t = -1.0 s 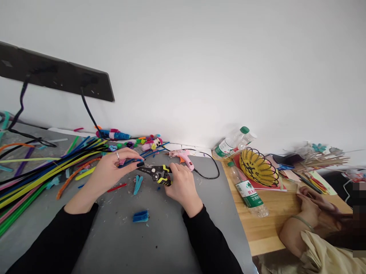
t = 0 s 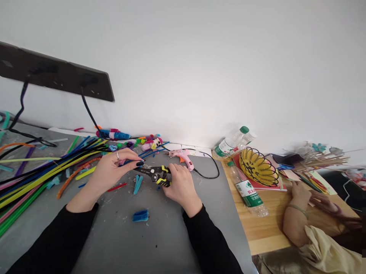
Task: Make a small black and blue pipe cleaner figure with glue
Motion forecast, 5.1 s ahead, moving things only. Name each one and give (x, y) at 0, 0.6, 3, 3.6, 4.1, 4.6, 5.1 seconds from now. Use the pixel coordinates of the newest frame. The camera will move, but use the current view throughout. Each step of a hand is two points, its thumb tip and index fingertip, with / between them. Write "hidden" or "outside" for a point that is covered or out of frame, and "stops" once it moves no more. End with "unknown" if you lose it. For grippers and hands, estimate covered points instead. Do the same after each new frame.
yellow and black wire cutters: (158, 175) (160, 170) (142, 166) stops
pink hot glue gun: (182, 156) (182, 156) hidden (168, 185) (168, 203) (179, 217) (169, 211)
short blue pipe cleaner piece: (129, 162) (122, 149) (131, 215) (116, 231) (114, 247) (121, 236) (120, 225)
long blue pipe cleaner: (150, 153) (110, 174) stops
left hand: (143, 160)/(140, 164) (124, 144)/(117, 144) (135, 217)/(140, 209) (125, 221)/(133, 218) (126, 236)/(134, 231) (129, 233)/(128, 232) (133, 228)/(137, 213)
right hand: (165, 181)/(166, 175) (165, 179)/(165, 163) unknown

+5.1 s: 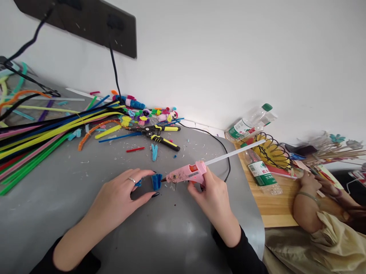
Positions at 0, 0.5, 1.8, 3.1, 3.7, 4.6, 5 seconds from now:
pink hot glue gun: (188, 174) (184, 172) (184, 171) (185, 164) (186, 164) (197, 141) (197, 141)
short blue pipe cleaner piece: (138, 183) (139, 184) (140, 188) (141, 188) (141, 188) (138, 173) (148, 202)
left hand: (151, 187)/(154, 176) (149, 186)/(154, 176) (150, 183)/(157, 173) (148, 182)/(157, 173) (148, 183)/(158, 173) (138, 173)/(146, 147) (145, 196)/(155, 169)
right hand: (197, 180)/(193, 174) (198, 178)/(192, 176) (196, 174)/(192, 174) (199, 168)/(193, 167) (200, 166)/(194, 166) (189, 154)/(184, 151) (158, 202)/(152, 208)

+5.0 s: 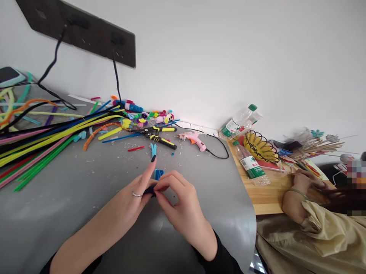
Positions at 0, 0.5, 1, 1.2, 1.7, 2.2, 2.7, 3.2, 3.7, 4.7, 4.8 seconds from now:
short blue pipe cleaner piece: (150, 190) (180, 173) (166, 176) (162, 179) (159, 179) hidden hidden hidden hidden hidden hidden
left hand: (147, 187)/(155, 160) (152, 181)/(156, 166) (148, 177)/(160, 169) (150, 182)/(158, 169) (153, 180)/(157, 174) (153, 180)/(158, 174) (151, 178)/(158, 175) (151, 177)/(159, 176) (151, 176)/(158, 176) (151, 172)/(156, 177) (151, 173)/(155, 175)
right hand: (159, 190)/(154, 194) (186, 178)/(181, 174) (174, 174)/(170, 174) (170, 176)/(165, 176) (168, 174)/(163, 177) (167, 175)/(162, 180) (166, 176)/(161, 179) (166, 176)/(162, 180) (166, 174)/(158, 171) (166, 174)/(159, 179) (166, 174)/(159, 177)

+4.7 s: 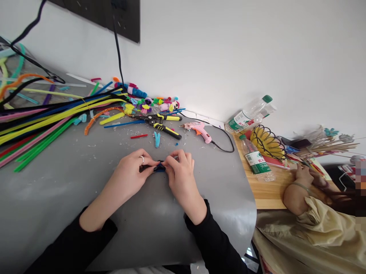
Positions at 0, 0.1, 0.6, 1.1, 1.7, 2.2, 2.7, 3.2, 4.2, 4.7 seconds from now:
yellow and black wire cutters: (161, 123) (161, 123) (161, 123) (161, 123) (161, 123) (161, 123) (161, 123) (161, 123) (161, 124) (155, 113)
folded blue pipe cleaner figure: (160, 167) (159, 166) (158, 166) (160, 166) (160, 166) (159, 166) (160, 165) (162, 161) (143, 156) (129, 156)
left hand: (154, 161)/(159, 166) (154, 162)/(158, 164) (151, 161)/(157, 165) (152, 160)/(156, 162) (153, 162)/(158, 166) (154, 161)/(156, 167) (151, 159)/(153, 162) (154, 169)/(161, 157) (150, 164)/(148, 156) (136, 160)/(139, 152)
right hand: (169, 164)/(162, 169) (169, 164)/(162, 166) (168, 162)/(161, 166) (169, 163)/(161, 166) (168, 163)/(161, 166) (168, 163)/(159, 167) (166, 168)/(162, 159) (166, 166)/(166, 164) (175, 139)/(171, 131) (159, 122)/(160, 123)

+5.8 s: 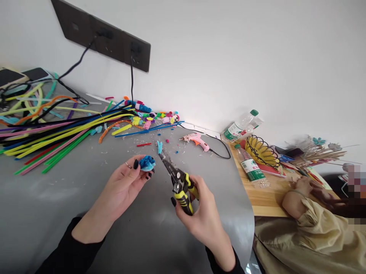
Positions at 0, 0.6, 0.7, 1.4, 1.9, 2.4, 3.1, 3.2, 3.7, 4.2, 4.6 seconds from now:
yellow and black wire cutters: (181, 185) (175, 192) (176, 192) (179, 187) (178, 188) (180, 188) (179, 189) (178, 189) (179, 190) (183, 187) (180, 189)
folded blue pipe cleaner figure: (147, 163) (144, 163) (145, 163) (149, 162) (149, 162) (148, 164) (152, 169) (151, 169) (151, 171) (153, 169) (154, 173)
left hand: (142, 162)/(144, 163) (140, 162)/(142, 165) (140, 162)/(142, 164) (145, 163)/(145, 165) (144, 162)/(145, 162) (145, 163)/(146, 162) (149, 165)/(151, 168) (149, 166)/(151, 168) (148, 169)/(149, 166) (150, 167)/(151, 169) (150, 171)/(154, 168)

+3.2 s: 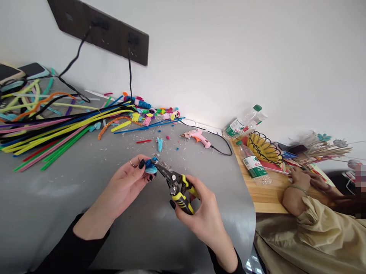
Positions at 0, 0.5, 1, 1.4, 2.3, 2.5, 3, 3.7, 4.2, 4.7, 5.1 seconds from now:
yellow and black wire cutters: (178, 186) (179, 187) (184, 184) (180, 187) (184, 187) (183, 185) (181, 188) (194, 180) (185, 188) (185, 188) (183, 189)
folded blue pipe cleaner figure: (151, 166) (150, 168) (153, 166) (153, 170) (155, 173) (157, 169) (154, 171) (156, 168) (154, 167) stops
left hand: (148, 163)/(150, 165) (148, 166)/(149, 163) (150, 164)/(150, 166) (150, 167)/(153, 165) (151, 170)/(154, 167) (153, 168)/(156, 166) (152, 169)/(155, 166) (152, 168)/(154, 164) (154, 174)/(150, 161) (150, 172)/(146, 161) (154, 174)/(148, 162)
right hand: (181, 203)/(179, 180) (184, 202)/(180, 183) (185, 202)/(183, 181) (186, 203)/(183, 180) (189, 200)/(184, 185) (186, 203)/(183, 182) (187, 204)/(184, 181) (191, 196)/(192, 176) (190, 203)/(190, 180) stops

